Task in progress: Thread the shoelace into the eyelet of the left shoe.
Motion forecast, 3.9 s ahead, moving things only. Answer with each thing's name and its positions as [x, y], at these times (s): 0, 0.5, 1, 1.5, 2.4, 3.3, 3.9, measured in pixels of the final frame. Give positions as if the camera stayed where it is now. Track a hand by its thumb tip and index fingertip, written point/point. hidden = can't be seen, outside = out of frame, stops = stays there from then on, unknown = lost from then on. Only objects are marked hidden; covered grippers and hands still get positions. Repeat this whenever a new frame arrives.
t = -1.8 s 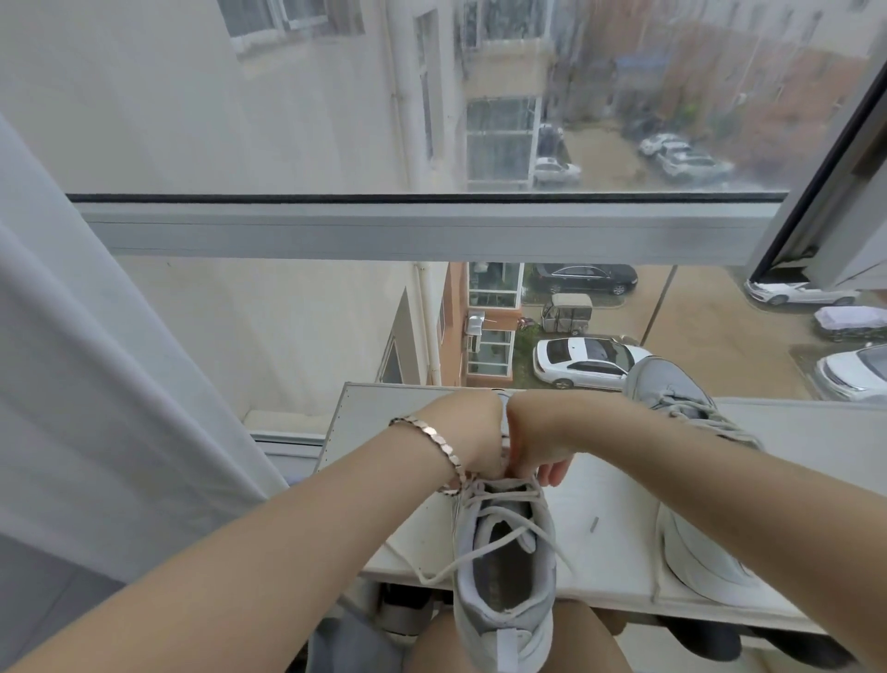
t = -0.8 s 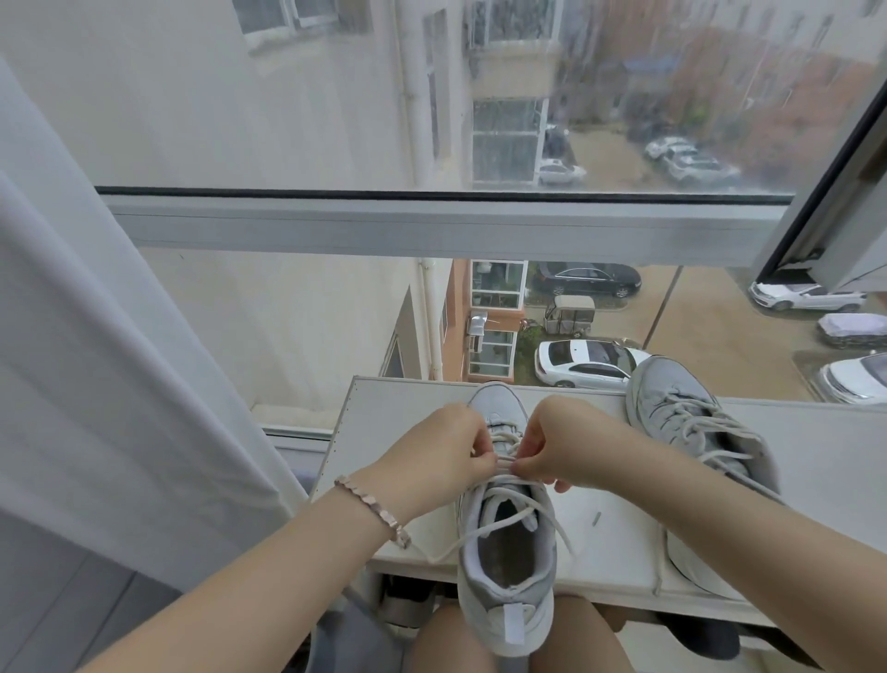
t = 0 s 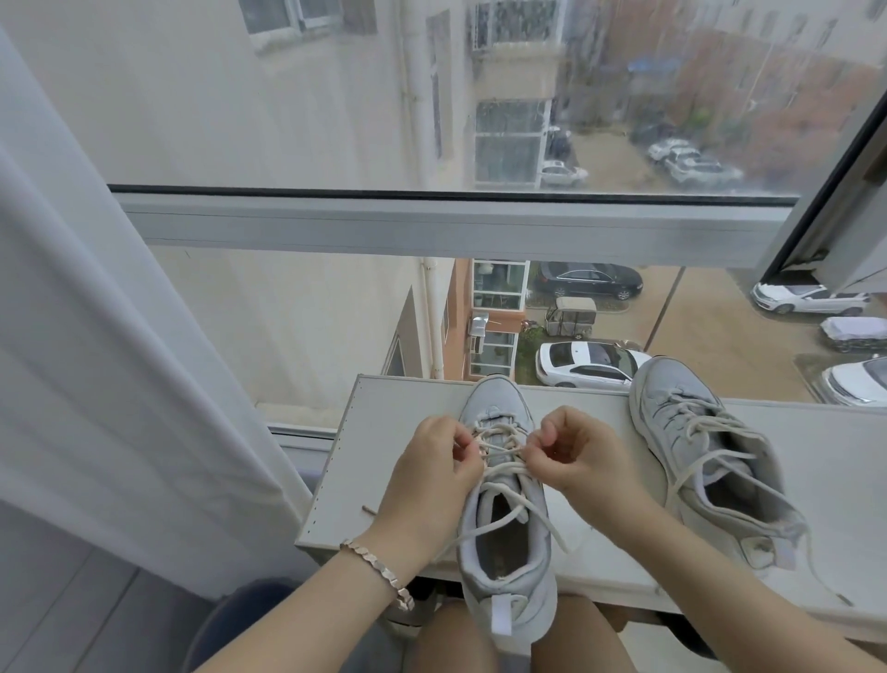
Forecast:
white sneaker: [504, 511] [506, 518] [508, 525] [506, 507] [504, 503] [495, 490] [495, 481]
white shoelace: [502, 465] [503, 477] [505, 490] [505, 465] [500, 461] [495, 453] [495, 446]
left hand: [472, 436]/[474, 451] [494, 447]/[482, 455] [500, 463]/[484, 451] [485, 435]/[477, 429] [476, 455]/[474, 466] [463, 465]/[472, 441] [473, 478]/[492, 474]
right hand: [524, 454]/[543, 451] [501, 445]/[523, 461] [499, 476]/[511, 456] [520, 451]/[535, 445] [525, 467]/[527, 470] [530, 468]/[520, 460] [550, 553]/[505, 520]

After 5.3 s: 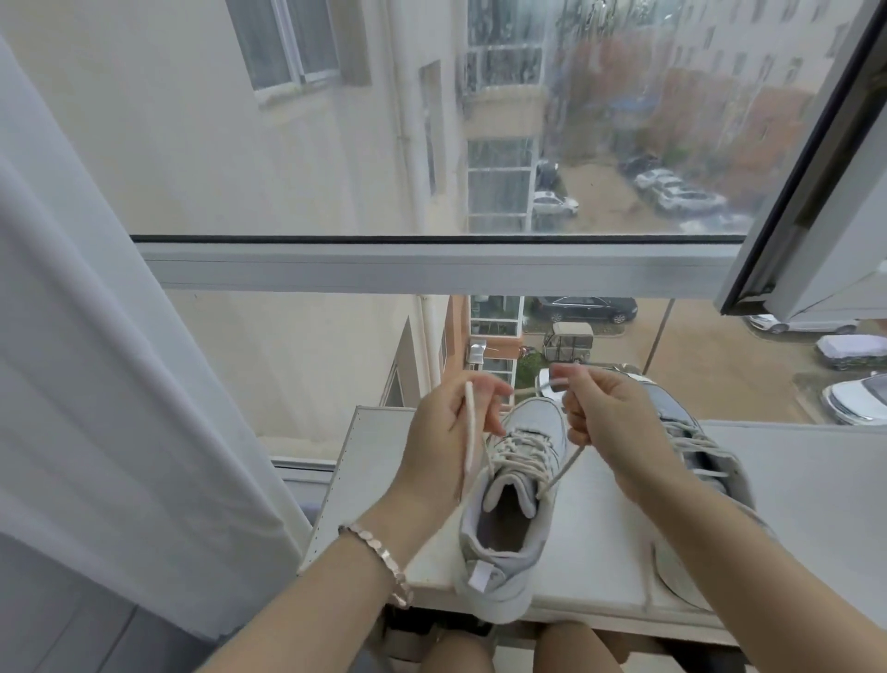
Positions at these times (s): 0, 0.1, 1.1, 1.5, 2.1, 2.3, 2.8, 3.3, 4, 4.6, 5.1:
white sneaker: [513, 502] [510, 505] [512, 505] [531, 517] [530, 518] [538, 521] [553, 523] [551, 517] [518, 525] stops
white shoelace: [523, 451] [522, 453] [525, 444] [526, 448] [523, 473] [539, 480] [569, 458] [529, 460] [512, 457] [523, 472] [523, 468]
left hand: [491, 365]/[517, 387] [497, 332]/[528, 356] [511, 383]/[521, 412] [502, 400]/[513, 423] [449, 411]/[456, 448] [549, 451]/[541, 461] [582, 458]/[577, 467] [520, 408]/[530, 430] [520, 340]/[544, 349] [531, 447]/[540, 429] [529, 449]/[533, 450]
right hand: [559, 365]/[535, 368] [532, 373]/[508, 368] [531, 421]/[532, 451] [528, 393]/[521, 389] [614, 386]/[612, 430] [602, 366]/[597, 406] [613, 345]/[595, 367] [537, 446]/[534, 463] [509, 456]/[495, 466] [515, 440]/[505, 454] [519, 429]/[528, 452]

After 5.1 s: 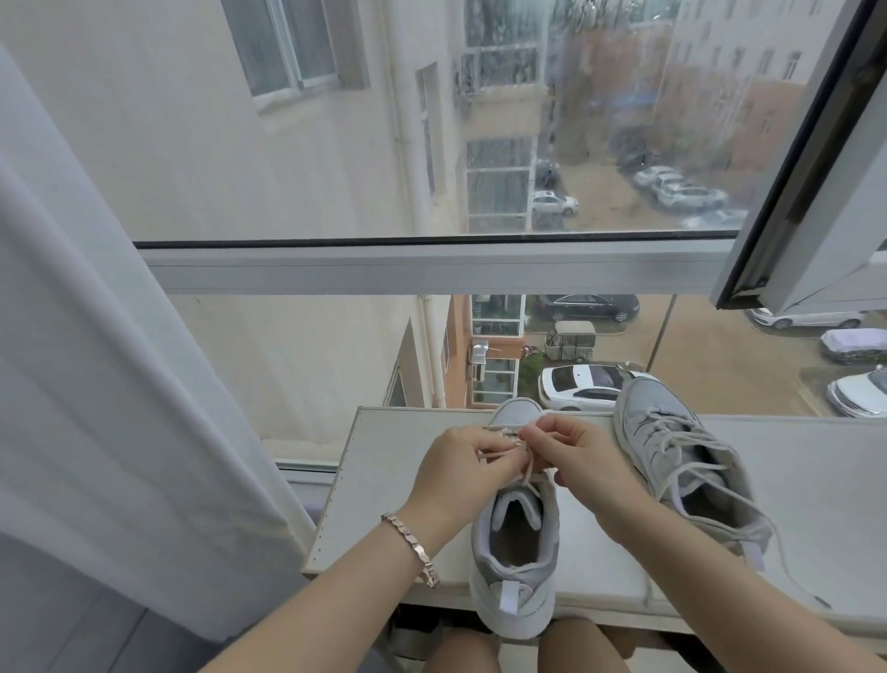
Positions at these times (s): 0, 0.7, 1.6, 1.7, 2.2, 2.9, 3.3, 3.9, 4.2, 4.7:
white sneaker: [516, 519] [516, 517] [516, 519] [515, 521] [516, 520] [516, 521] [517, 522] [535, 524] stops
left hand: [528, 445]/[532, 447] [507, 447]/[511, 462] [504, 444]/[511, 459] [504, 445]/[512, 459] [508, 430]/[514, 437] [511, 450]/[525, 428] [524, 460]/[516, 463] [530, 467]/[518, 475] [535, 470]/[524, 476] [534, 474]/[535, 473]
right hand: [518, 427]/[527, 448] [541, 418]/[532, 449] [523, 472]/[522, 497] [522, 459]/[512, 492] [509, 451]/[501, 468] [504, 438]/[506, 472] [511, 443]/[509, 453] [522, 452]/[506, 441] [531, 468]/[528, 464] [535, 483]/[521, 468]

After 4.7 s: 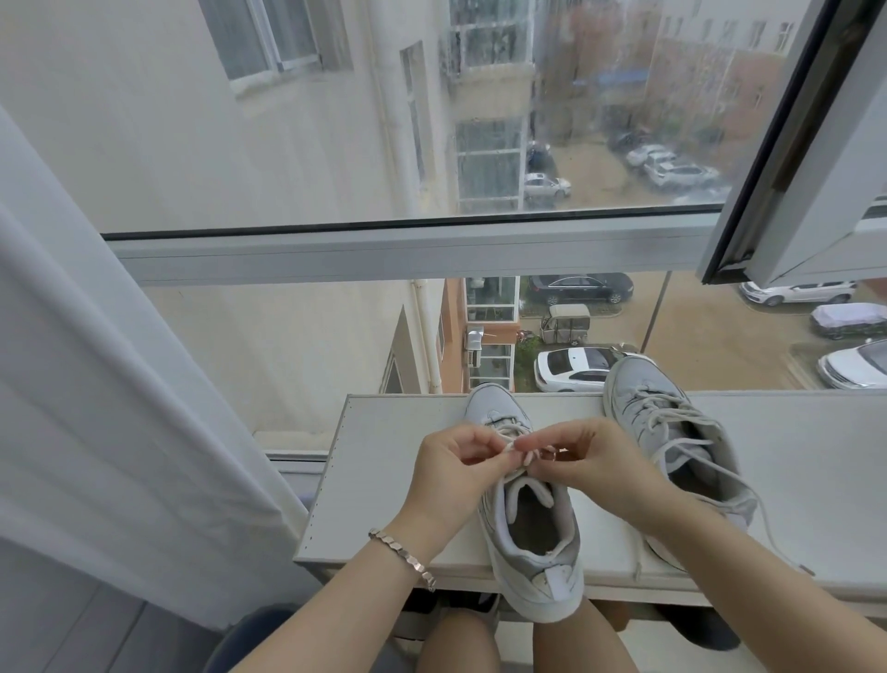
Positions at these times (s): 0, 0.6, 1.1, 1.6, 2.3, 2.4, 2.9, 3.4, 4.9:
white sneaker: [524, 505] [528, 503] [522, 503] [524, 505] [529, 507] [530, 505] [524, 499] [504, 491] [492, 481]
white shoelace: [516, 447] [525, 459] [518, 457] [522, 462] [537, 470] [538, 468] [528, 465] [501, 448] [497, 415]
left hand: [522, 455]/[522, 454] [507, 450]/[509, 451] [488, 447]/[492, 470] [487, 450]/[495, 471] [484, 464]/[498, 485] [486, 464]/[501, 485] [511, 486]/[488, 499] [524, 472]/[492, 482] [474, 468]/[462, 490]
right hand: [524, 465]/[509, 449] [557, 444]/[559, 480] [545, 431]/[542, 465] [551, 434]/[562, 475] [588, 461]/[602, 462] [589, 460]/[611, 468] [535, 476]/[539, 467] [505, 450]/[491, 451] [677, 424]/[693, 410]

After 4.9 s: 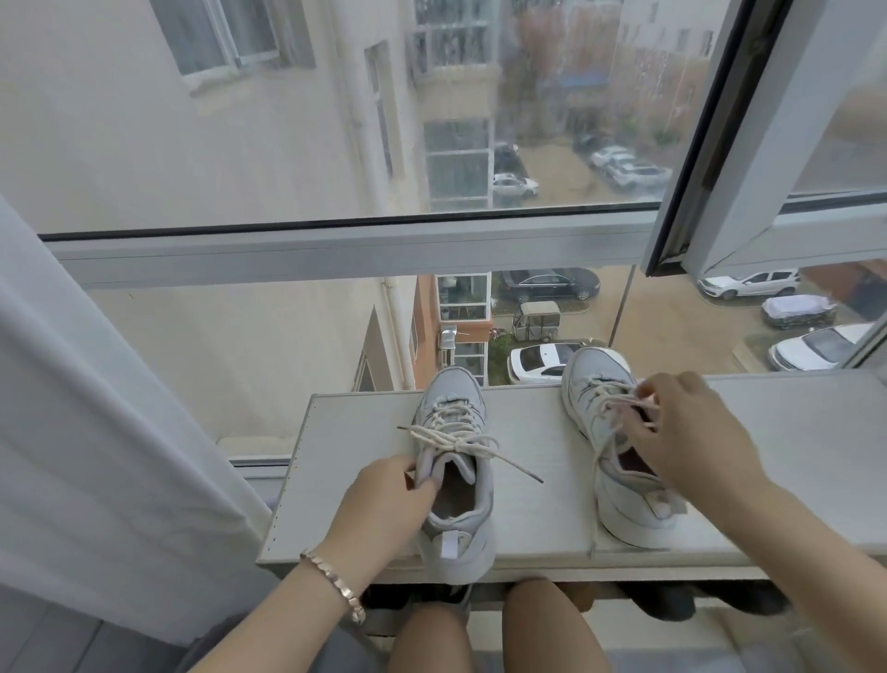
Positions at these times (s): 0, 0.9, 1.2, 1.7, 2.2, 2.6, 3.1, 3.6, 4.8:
white sneaker: [453, 472] [438, 429] stops
white sneaker: [619, 444] [545, 496] stops
white shoelace: [613, 408] [541, 452] [534, 458] [539, 454] [537, 459] [538, 452] [547, 453] stops
left hand: [437, 461]/[426, 483] [521, 424]/[508, 430] [518, 424]/[505, 437] [511, 417]/[510, 426] [516, 436]/[511, 444] [497, 414]/[503, 426] [535, 431]/[542, 434] [515, 424]/[537, 441] [538, 440]/[536, 444]
right hand: [626, 410]/[641, 396] [562, 428]/[557, 426] [517, 427]/[531, 436] [528, 421]/[538, 427] [544, 429]/[544, 438] [540, 432]/[538, 438] [552, 427]/[557, 434] [558, 431]/[563, 424] [543, 442]/[563, 448]

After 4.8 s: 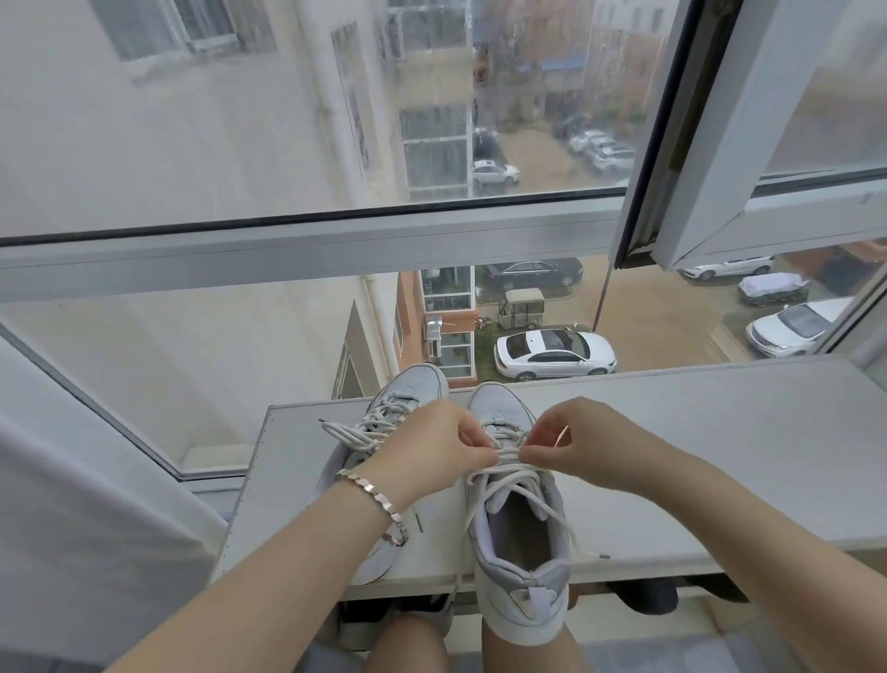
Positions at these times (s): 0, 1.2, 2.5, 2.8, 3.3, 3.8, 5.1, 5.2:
white sneaker: [514, 509] [517, 498] [530, 505] [528, 507] [510, 514] [508, 503] [544, 493] [545, 495]
white shoelace: [507, 468] [507, 458] [518, 464] [514, 463] [505, 476] [503, 459] [522, 454] [525, 459]
left hand: [502, 450]/[501, 454] [481, 426]/[476, 440] [500, 434]/[500, 429] [484, 442]/[495, 455] [520, 442]/[502, 458] [467, 423]/[478, 455] [495, 461]/[516, 398] [525, 472]/[513, 406]
right hand: [507, 451]/[527, 459] [526, 441]/[524, 448] [517, 424]/[531, 452] [531, 432]/[534, 450] [502, 426]/[522, 461] [525, 426]/[544, 454] [514, 418]/[519, 431] [491, 440]/[510, 454]

